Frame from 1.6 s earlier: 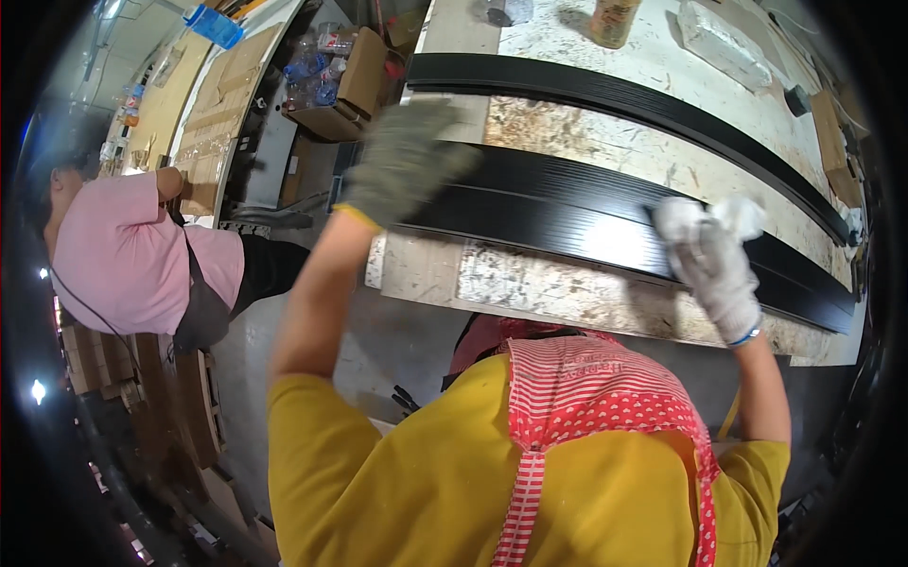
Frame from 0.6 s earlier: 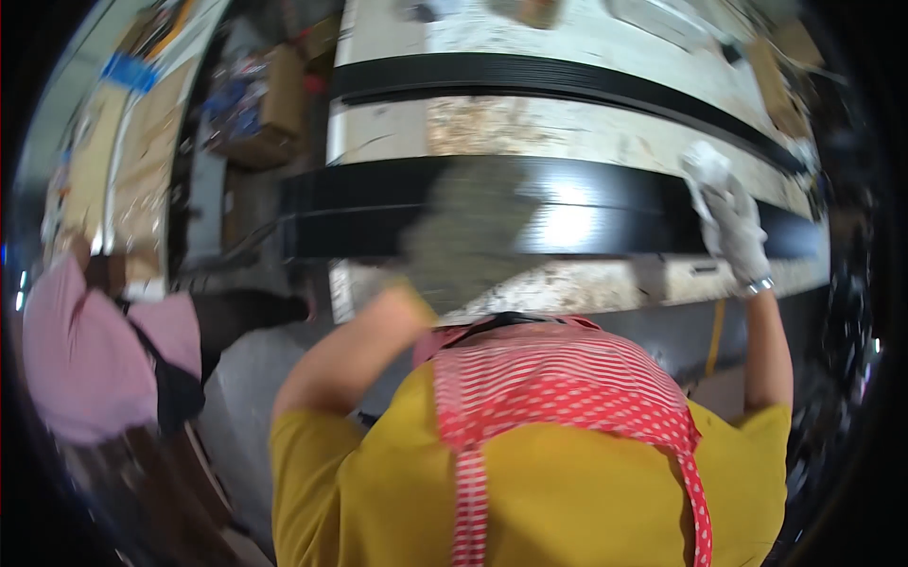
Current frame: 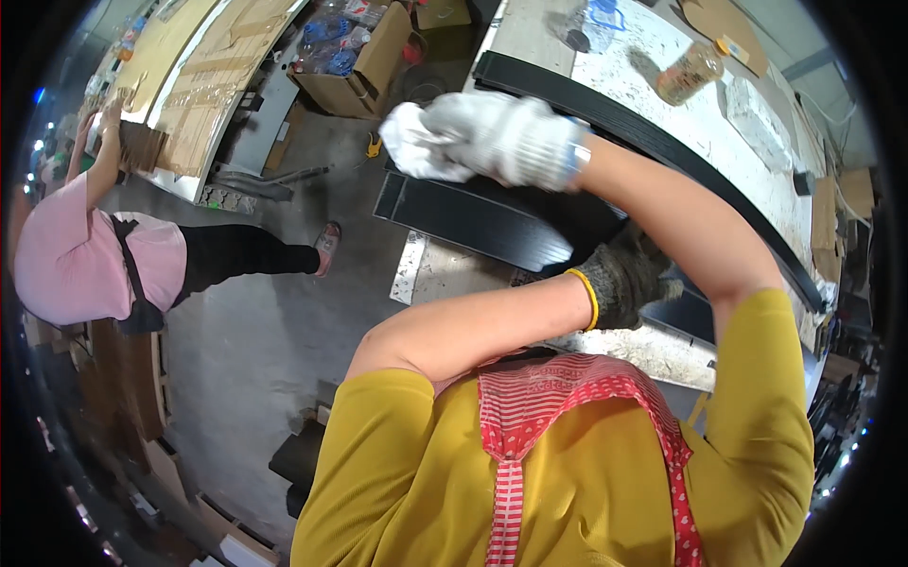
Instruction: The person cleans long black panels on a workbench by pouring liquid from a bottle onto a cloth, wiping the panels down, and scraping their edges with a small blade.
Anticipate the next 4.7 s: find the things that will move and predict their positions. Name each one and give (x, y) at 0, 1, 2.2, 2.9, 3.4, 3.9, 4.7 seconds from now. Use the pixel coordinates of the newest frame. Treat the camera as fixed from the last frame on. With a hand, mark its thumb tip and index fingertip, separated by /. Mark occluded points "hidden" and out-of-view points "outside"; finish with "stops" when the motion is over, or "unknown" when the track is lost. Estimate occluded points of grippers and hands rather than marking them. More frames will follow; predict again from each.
white cloth: (420, 142) (456, 134) (780, 329) (793, 345) (796, 386) (776, 394) (812, 386)
long black panel: (603, 227) (624, 228) (745, 286) (745, 286) (736, 276) (726, 283) (704, 262)
left hand: (649, 311)/(685, 278) (655, 298)/(668, 279) (718, 293)/(724, 253) (735, 295)/(736, 263) (748, 306)/(752, 269) (754, 341)/(759, 316) (734, 356)/(760, 323)
right hand: (441, 155)/(449, 153) (414, 183)/(421, 172) (774, 340)/(770, 330) (796, 335)/(789, 329) (800, 391)/(805, 383) (779, 392)/(787, 382) (804, 364)/(799, 364)

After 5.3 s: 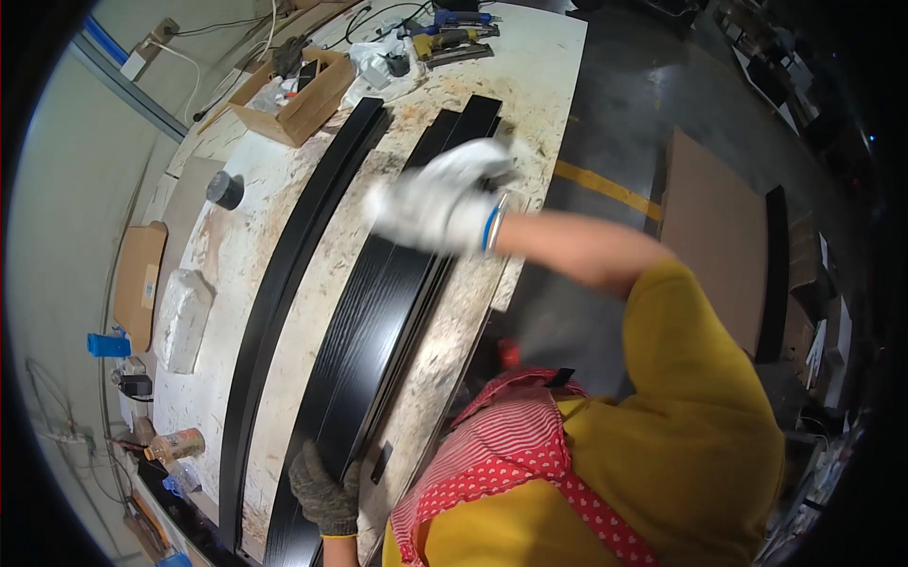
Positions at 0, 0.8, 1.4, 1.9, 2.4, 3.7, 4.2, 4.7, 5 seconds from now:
white cloth: (440, 177) (487, 79) (407, 236) (391, 237) (308, 428) outside outside (247, 418) (410, 277)
left hand: (356, 463)/(304, 441) (357, 470)/(303, 451) (363, 460)/(314, 438) (363, 448)/(313, 423) outside/(275, 560) (298, 542)/(283, 526) (298, 531)/(284, 517) (296, 557)/(274, 540) (299, 481)/(282, 459)
right hand: (402, 217)/(414, 215) (470, 89)/(476, 92) (412, 300)/(382, 293) (391, 259)/(391, 245) (309, 437)/(298, 436) outside outside (225, 433)/(206, 395) (427, 267)/(423, 229)

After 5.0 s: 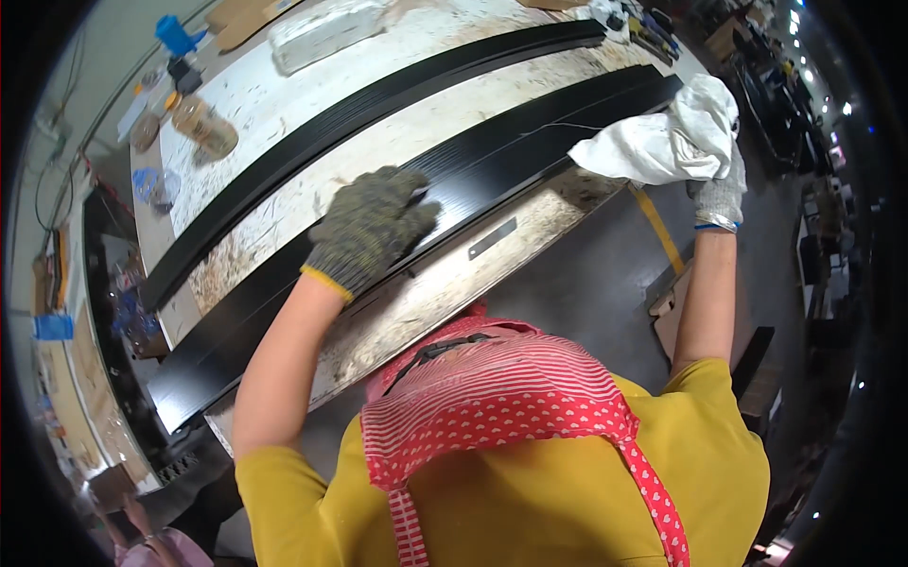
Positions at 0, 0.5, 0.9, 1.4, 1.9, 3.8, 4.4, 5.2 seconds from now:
white cloth: (667, 139) (672, 175) (652, 158) (693, 188) (678, 169) (645, 67) (671, 99) (654, 61)
long black panel: (447, 163) (478, 129) (475, 134) (404, 70) (409, 62) (340, 95) stops
left hand: (434, 225)/(419, 189) (456, 211)/(424, 164) (433, 175)/(407, 123) (359, 107)/(342, 85) (350, 113)/(329, 89) (462, 211)/(450, 149) (591, 137)/(570, 87) unknown
right hand: (697, 141)/(705, 123) (680, 173)/(686, 159) (679, 145)/(666, 136) (717, 181)/(707, 169) (702, 160)/(693, 152) (647, 62)/(641, 64) (675, 96)/(674, 97) (658, 66)/(654, 66)

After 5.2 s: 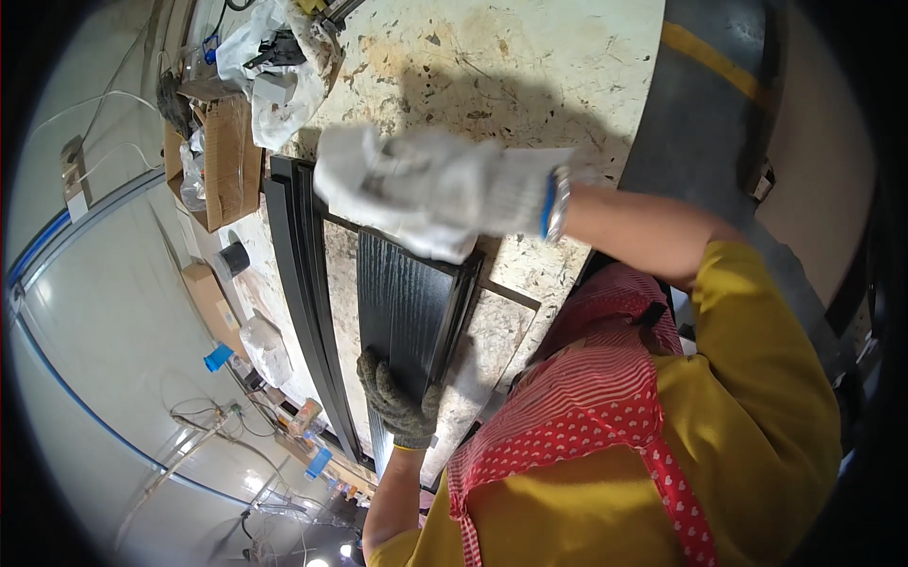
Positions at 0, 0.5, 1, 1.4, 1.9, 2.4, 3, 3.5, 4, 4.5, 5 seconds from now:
white cloth: (390, 191) (417, 213) (513, 144) (411, 147) (386, 392) (369, 289) (376, 469) (386, 477) (361, 413) (477, 406) (449, 426)
long black panel: (414, 312) (414, 312) (414, 312) (414, 312) (414, 312) (414, 312) (414, 312) (414, 312) (414, 312) (396, 362) (385, 372)
right hand: (409, 191)/(397, 240) (399, 214)/(397, 211) (563, 177)/(529, 128) (431, 151)/(398, 116) (400, 394)/(384, 390) (384, 304)/(362, 276) (386, 472)/(381, 468) (388, 478)/(389, 471) (370, 419)/(349, 420) (482, 425)/(472, 405) (453, 442)/(452, 425)

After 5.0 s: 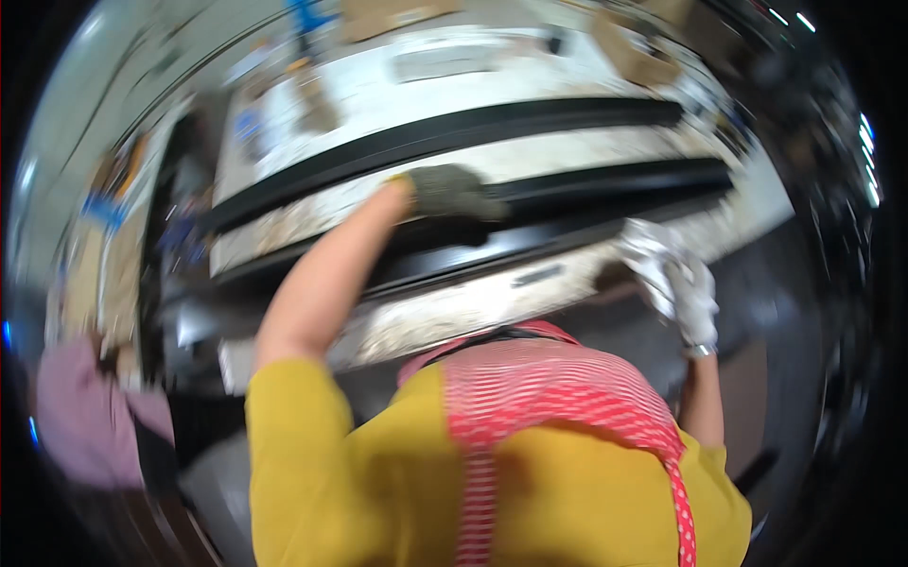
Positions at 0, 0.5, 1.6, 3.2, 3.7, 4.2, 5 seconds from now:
white cloth: (653, 259) (642, 278) (632, 283) (584, 177) (592, 185) (448, 151) (360, 185)
small metal blade: (538, 275) (538, 275) (538, 275) (538, 275) (538, 275) (538, 275) (542, 306)
long black panel: (475, 206) (499, 206) (507, 180) (433, 128) stops
left hand: (504, 219)/(480, 222) (492, 232)/(488, 177) (452, 185)/(471, 140) (503, 261)/(500, 197) (488, 263)/(485, 194) (439, 142)/(431, 100) (349, 183)/(344, 167)
right hand: (668, 265)/(674, 255) (655, 282)/(661, 279) (641, 284)/(645, 280) (592, 182)/(592, 166) (553, 204)/(553, 199) (594, 216)/(591, 195) (567, 313)/(564, 305)

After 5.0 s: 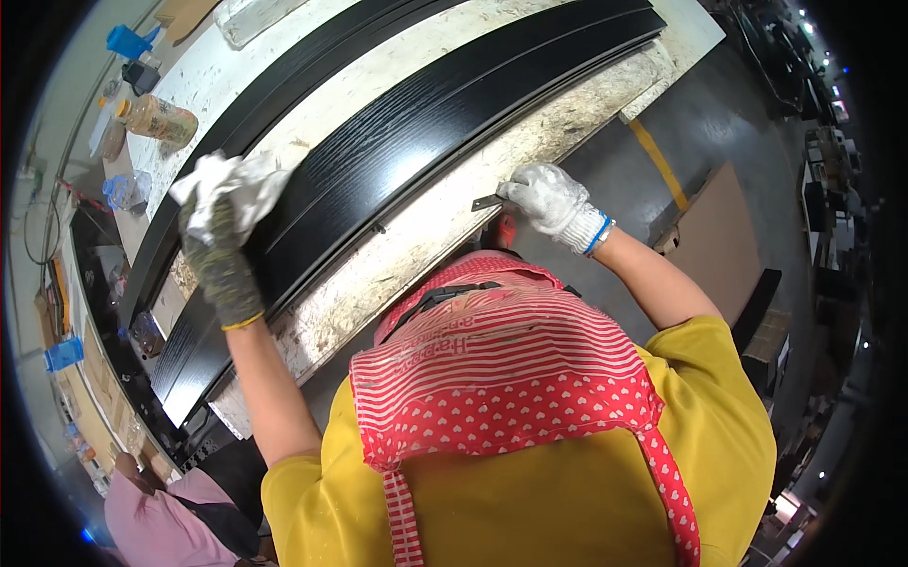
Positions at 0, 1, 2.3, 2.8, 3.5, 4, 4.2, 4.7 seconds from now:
white cloth: (234, 189) (200, 253) (198, 264) (187, 271) (386, 104) (342, 121) (336, 125) (337, 126)
small metal blade: (487, 203) hidden hidden (592, 22) (529, 32) outside outside (583, 19)
left hand: (220, 196)/(211, 181) (198, 261)/(185, 251) (200, 272)/(184, 263) (183, 279)/(158, 271) (397, 128)/(380, 96) (362, 143)/(331, 122) (355, 148)/(329, 122) (358, 140)/(323, 124)
right hand: (517, 199)/(509, 192) (390, 152)/(396, 151) (470, 118)/(470, 117) (571, 40)/(576, 51) (564, 43)/(565, 52) (635, 11)/(633, 17) (647, 0)/(645, 7) (601, 35)/(600, 45)

